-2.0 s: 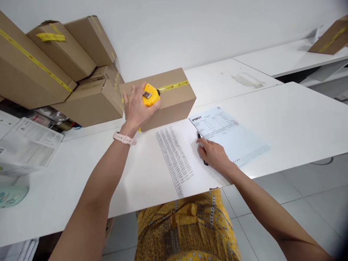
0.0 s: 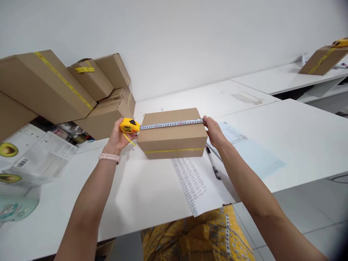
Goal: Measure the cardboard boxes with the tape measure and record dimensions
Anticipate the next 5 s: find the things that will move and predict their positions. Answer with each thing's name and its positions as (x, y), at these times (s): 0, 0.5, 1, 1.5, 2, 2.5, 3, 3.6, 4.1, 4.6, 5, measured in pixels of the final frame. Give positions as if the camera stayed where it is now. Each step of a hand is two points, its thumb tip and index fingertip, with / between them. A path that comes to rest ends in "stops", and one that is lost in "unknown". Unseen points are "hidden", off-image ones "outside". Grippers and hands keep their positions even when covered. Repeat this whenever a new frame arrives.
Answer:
yellow tape measure: (129, 126) (128, 137) (122, 141) (123, 139) (162, 194) (199, 174) (179, 182) (127, 150) (179, 183) (184, 178) (186, 175)
cardboard box with yellow tape: (172, 133) (172, 133) (172, 133) (172, 133) (172, 133) (172, 133) (172, 133) (174, 134) (163, 123) stops
left hand: (124, 119)/(134, 122) (122, 129)/(130, 131) (115, 132)/(125, 136) (118, 129)/(127, 135) (161, 208)/(172, 171) (199, 169)/(201, 164) (183, 190)/(177, 165) (130, 151)/(132, 139) (182, 189)/(176, 165) (190, 181)/(183, 164) (194, 178)/(185, 164)
right hand: (202, 114)/(205, 123) (197, 116)/(202, 120) (196, 117)/(201, 123) (195, 119)/(201, 125) (185, 103)/(187, 107) (168, 109)/(176, 108) (178, 90)/(178, 96) (194, 120)/(193, 111) (173, 105)/(171, 103) (173, 103)/(160, 98) (171, 103)/(160, 101)

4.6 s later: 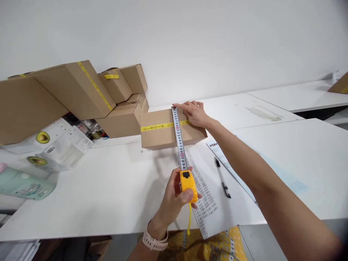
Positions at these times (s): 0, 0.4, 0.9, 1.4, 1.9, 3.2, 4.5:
yellow tape measure: (188, 186) (190, 183) (190, 184) (199, 260) (203, 251) (174, 182) (174, 182)
cardboard box with yellow tape: (172, 128) (172, 128) (172, 128) (171, 143) stops
black and clear pen: (222, 178) (222, 178) (222, 178) (222, 178) (222, 178) (241, 184) (231, 210)
white sheet with handwritten numbers: (212, 192) (212, 192) (212, 192) (212, 192) (212, 192) (206, 185) (203, 184)
left hand: (194, 190)/(189, 172) (199, 188)/(190, 172) (198, 190)/(190, 173) outside/(198, 234) outside/(191, 225) (199, 224)/(198, 205) (197, 233)/(201, 219)
right hand: (185, 111)/(173, 105) (183, 111)/(172, 108) (181, 113)/(173, 105) (205, 153)/(194, 137) (225, 209)/(225, 193) (256, 192)/(254, 199) (196, 204)/(201, 208)

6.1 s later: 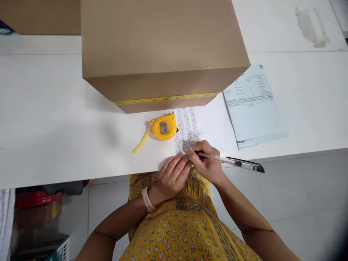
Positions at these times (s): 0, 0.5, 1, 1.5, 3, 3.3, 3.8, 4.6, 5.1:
black and clear pen: (227, 160) (228, 160) (235, 151) (227, 153) (229, 152) (228, 153) (229, 152) (229, 154) (219, 138)
left hand: (187, 169)/(192, 161) (187, 169)/(192, 161) (187, 170)/(192, 161) (186, 170)/(192, 161) (186, 170)/(193, 161) (187, 170)/(192, 161) (187, 170)/(192, 161) (186, 170)/(193, 161) (171, 144)/(168, 126)
right hand: (188, 150)/(194, 155) (189, 150)/(195, 155) (193, 147)/(198, 150) (190, 149)/(197, 154) (192, 148)/(199, 154) (191, 149)/(199, 154) (192, 147)/(200, 154) (191, 147)/(200, 154) (228, 125)/(219, 120)

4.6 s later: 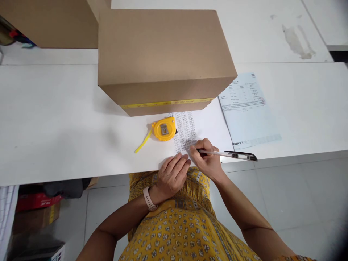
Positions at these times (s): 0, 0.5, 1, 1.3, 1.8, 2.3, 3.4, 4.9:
yellow tape measure: (164, 129) (165, 128) (178, 127) (173, 118) (26, 32) (50, 32) (71, 79) (109, 144)
black and clear pen: (225, 154) (217, 139) (220, 142) stops
left hand: (185, 169)/(191, 160) (171, 144)/(168, 126) (177, 129)/(175, 105) (180, 117)/(170, 83) outside/(22, 15) outside/(50, 22) (35, 64)/(89, 52) (106, 151)/(95, 125)
right hand: (190, 147)/(197, 153) (224, 127)/(215, 122) (230, 113)/(196, 127) (229, 98)/(223, 123) (239, 23)/(247, 44) (210, 33)/(210, 60) outside/(240, 5) outside/(221, 16)

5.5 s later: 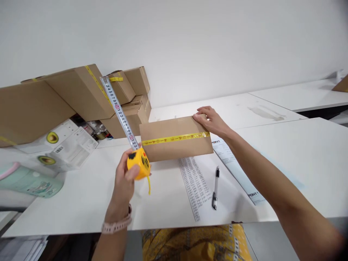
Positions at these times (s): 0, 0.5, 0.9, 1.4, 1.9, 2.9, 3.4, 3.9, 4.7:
yellow tape measure: (139, 164) (188, 193) (194, 194) (193, 192) (193, 193) (200, 243) (200, 244) (148, 138) (154, 138)
black and clear pen: (216, 188) (216, 188) (216, 188) (216, 188) (216, 188) (216, 188) (216, 188) (215, 183) (235, 209)
left hand: (141, 162)/(139, 150) (193, 195)/(192, 178) (200, 196)/(197, 180) (201, 196)/(195, 178) (199, 197)/(194, 179) outside/(197, 213) outside/(184, 206) (158, 151)/(149, 133) (211, 233)/(211, 211)
right hand: (193, 114)/(195, 118) (192, 111)/(183, 108) (190, 113)/(178, 111) (190, 113)/(178, 112) (191, 112)/(180, 109) (217, 145)/(208, 131) (212, 218)/(202, 207) (209, 180)/(212, 172) (230, 196)/(219, 194)

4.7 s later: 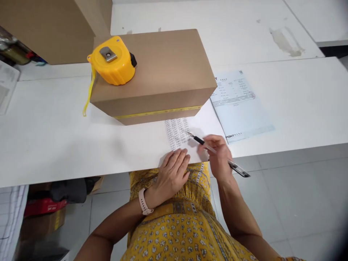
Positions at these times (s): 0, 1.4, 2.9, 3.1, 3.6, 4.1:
black and clear pen: (219, 154) (219, 150) (219, 147) (219, 148) (220, 148) (224, 143)
left hand: (189, 170)/(192, 155) (187, 163)/(190, 155) stops
right hand: (220, 144)/(205, 142) (187, 144)/(193, 149) (187, 143)/(194, 149) (188, 143)/(194, 149) (188, 142)/(195, 149) (189, 140)/(196, 144)

